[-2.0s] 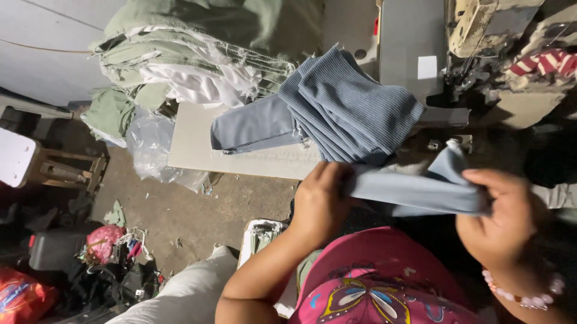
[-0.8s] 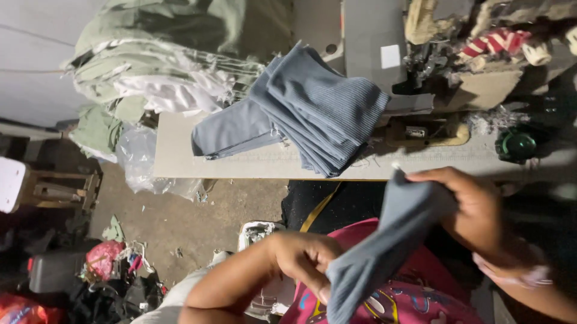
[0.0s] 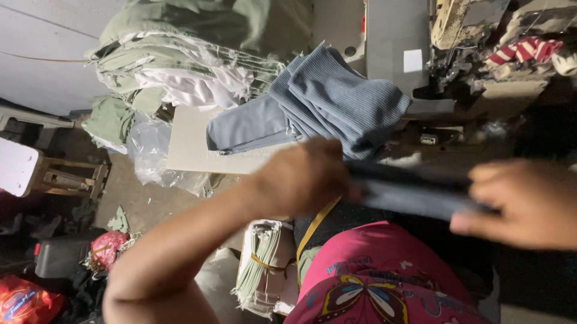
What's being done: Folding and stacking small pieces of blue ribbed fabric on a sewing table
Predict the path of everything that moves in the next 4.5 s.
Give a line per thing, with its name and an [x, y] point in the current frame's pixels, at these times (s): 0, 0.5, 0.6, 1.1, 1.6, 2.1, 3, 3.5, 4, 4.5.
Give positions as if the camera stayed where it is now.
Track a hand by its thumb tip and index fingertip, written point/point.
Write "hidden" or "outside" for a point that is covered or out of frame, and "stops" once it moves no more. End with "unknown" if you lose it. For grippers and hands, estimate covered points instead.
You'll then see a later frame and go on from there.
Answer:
blue ribbed fabric piece: [410, 192] [433, 122] [427, 121] [404, 136] [391, 183] [392, 178] [343, 100] stops
blue ribbed fabric piece: [252, 124] [252, 124] [252, 124] [252, 124] [252, 124] [252, 124] [261, 121] [357, 191] [381, 201] [399, 260]
left hand: [356, 196]/[333, 185] [327, 117]/[338, 118] [328, 117]/[342, 102] [344, 134]/[314, 75] [372, 165]/[382, 116] [360, 167]/[395, 162] [249, 111]/[255, 116] [338, 183]/[336, 188] [329, 198]/[334, 180] [343, 263]/[333, 259]
right hand: [456, 226]/[488, 216] [523, 124]/[524, 134] [513, 127]/[505, 139] [462, 168]/[506, 102] [471, 167]/[475, 150] [408, 200]/[401, 139] [421, 166]/[423, 150] [370, 202]/[388, 206] [433, 212]/[419, 178] [441, 245]/[427, 258]

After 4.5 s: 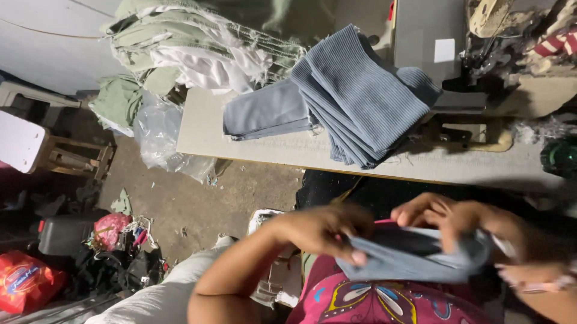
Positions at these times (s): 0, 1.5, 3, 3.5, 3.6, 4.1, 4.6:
blue ribbed fabric piece: [415, 257] [420, 123] [367, 90] stops
blue ribbed fabric piece: [266, 110] [266, 110] [399, 195] [388, 212] [398, 211] [392, 197] [397, 204]
left hand: [354, 256]/[343, 252] [336, 104]/[348, 71] [385, 216]/[387, 212] [358, 208]/[360, 195] [359, 225]/[371, 219] [332, 186]/[326, 193] [332, 187]/[331, 198]
right hand: [461, 244]/[443, 257] [485, 142]/[572, 76] [412, 209]/[427, 173] [438, 198]/[426, 177] [447, 203]/[440, 186] [454, 234]/[459, 241] [456, 238]/[443, 224]

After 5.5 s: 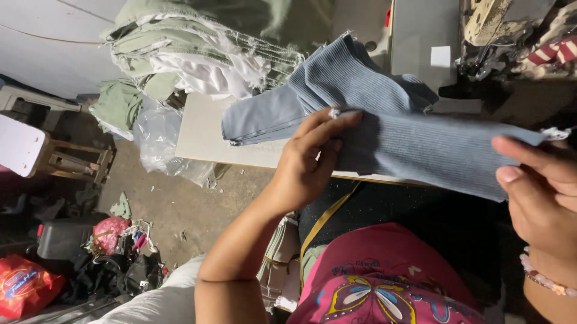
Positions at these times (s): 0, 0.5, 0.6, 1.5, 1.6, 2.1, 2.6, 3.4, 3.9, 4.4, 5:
blue ribbed fabric piece: [437, 153] [381, 95] [381, 95] [381, 95] [381, 95] [381, 95] [381, 95] [381, 95] [381, 95] [381, 95] hidden
blue ribbed fabric piece: [263, 115] [263, 115] [263, 115] [408, 187] [407, 192] [417, 232] [387, 212] [407, 222] [432, 173] [420, 164] [384, 95]
left hand: [335, 139]/[355, 119] [292, 82]/[288, 68] [286, 103]/[278, 92] [352, 196]/[358, 181] [337, 188]/[340, 178] [348, 290]/[341, 286] [335, 197]/[325, 201] [367, 214]/[353, 212] [338, 153]/[328, 158] [331, 148]/[346, 104] [291, 117]/[281, 110]
right hand: [504, 160]/[498, 144] [449, 161]/[484, 112] [467, 165]/[490, 122] [429, 191]/[423, 178] [450, 199]/[452, 186] [457, 209]/[446, 202] [439, 244]/[454, 251] [460, 244]/[468, 246] [524, 178]/[541, 164] [491, 180]/[513, 128] [504, 211]/[521, 159]

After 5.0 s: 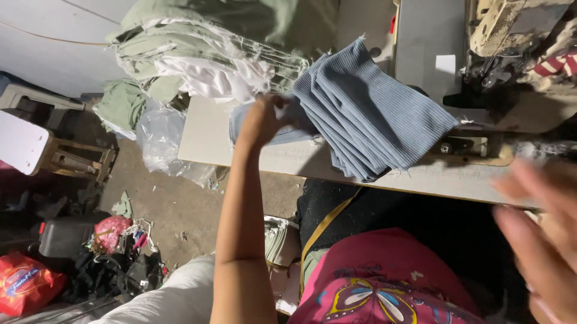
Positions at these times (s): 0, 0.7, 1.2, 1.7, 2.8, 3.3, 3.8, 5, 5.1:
blue ribbed fabric piece: [284, 124] [276, 153] [366, 177] [372, 218] [388, 212] [382, 218] [424, 187] [370, 105] [370, 105]
left hand: [294, 122]/[284, 114] [274, 155]/[266, 152] [346, 186]/[345, 181] [342, 206]/[348, 199] [346, 192]/[333, 202] [329, 203]/[325, 209] [327, 164]/[336, 175] [297, 96]/[292, 84] [290, 129]/[284, 120]
right hand: [506, 221]/[524, 170] [388, 249]/[388, 238] [390, 196]/[403, 179] [427, 215]/[422, 198] [444, 231]/[443, 234] [431, 240]/[437, 240] [493, 196]/[506, 193] [449, 187]/[450, 153] [461, 202]/[457, 176]

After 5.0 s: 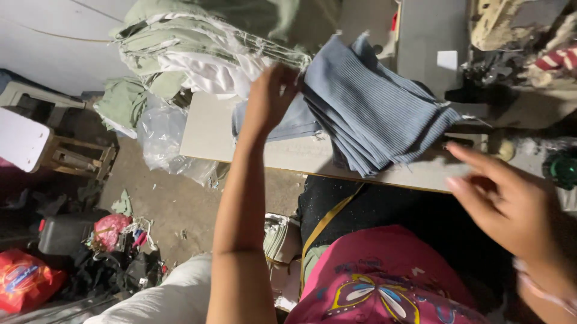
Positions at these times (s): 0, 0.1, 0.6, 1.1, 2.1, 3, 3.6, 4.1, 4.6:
blue ribbed fabric piece: [290, 121] [290, 121] [281, 115] [301, 194] [386, 203] [389, 223] [420, 140] [375, 99] [375, 99]
blue ribbed fabric piece: hidden hidden hidden [272, 124] [272, 124] [272, 124] [272, 124] [272, 124] [269, 137]
left hand: [300, 92]/[295, 80] [293, 126]/[287, 117] [288, 127]/[281, 115] [311, 186]/[312, 190] [354, 199]/[365, 192] [339, 212]/[334, 213] [315, 109]/[339, 99] [288, 123]/[281, 115] [278, 150]/[278, 142]
right hand: [452, 182]/[453, 148] [464, 197]/[460, 170] [389, 220]/[378, 199] [357, 239]/[363, 221] [425, 196]/[424, 195] [432, 261]/[448, 251] [493, 149]/[481, 149] [478, 186]/[472, 166] [358, 230]/[354, 211]

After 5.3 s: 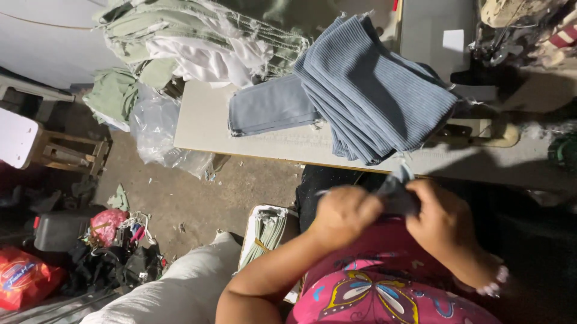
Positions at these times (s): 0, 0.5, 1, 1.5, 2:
blue ribbed fabric piece: [395, 191] [391, 211] [386, 205] [386, 212] [437, 145]
left hand: [374, 199]/[373, 200] [360, 221]/[367, 220] [339, 194]/[338, 198] [337, 196]/[334, 206] [332, 121]/[320, 120]
right hand: [400, 205]/[409, 186] [425, 200]/[409, 189] [439, 233]/[439, 239] [429, 237]/[440, 246] [522, 170]/[533, 150]

